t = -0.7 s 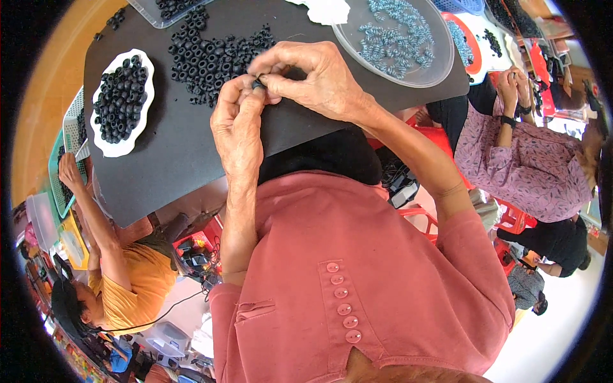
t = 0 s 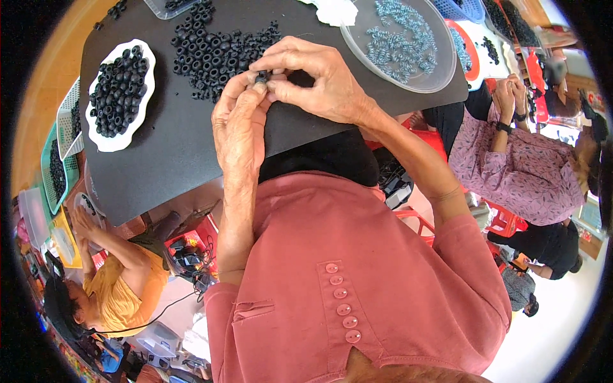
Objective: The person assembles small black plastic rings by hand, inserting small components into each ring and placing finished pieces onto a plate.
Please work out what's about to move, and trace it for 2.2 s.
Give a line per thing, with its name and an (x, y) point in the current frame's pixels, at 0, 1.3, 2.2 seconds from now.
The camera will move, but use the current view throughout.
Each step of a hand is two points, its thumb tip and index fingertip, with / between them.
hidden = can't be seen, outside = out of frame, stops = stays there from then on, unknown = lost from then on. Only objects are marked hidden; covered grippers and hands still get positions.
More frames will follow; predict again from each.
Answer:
small black plastic ring: (262, 77) (290, 42) hidden
left hand: (253, 86)/(259, 73) (245, 90)/(260, 81) (253, 87)/(274, 81)
right hand: (274, 84)/(258, 68) (290, 56)/(291, 37) (219, 40)/(213, 30)

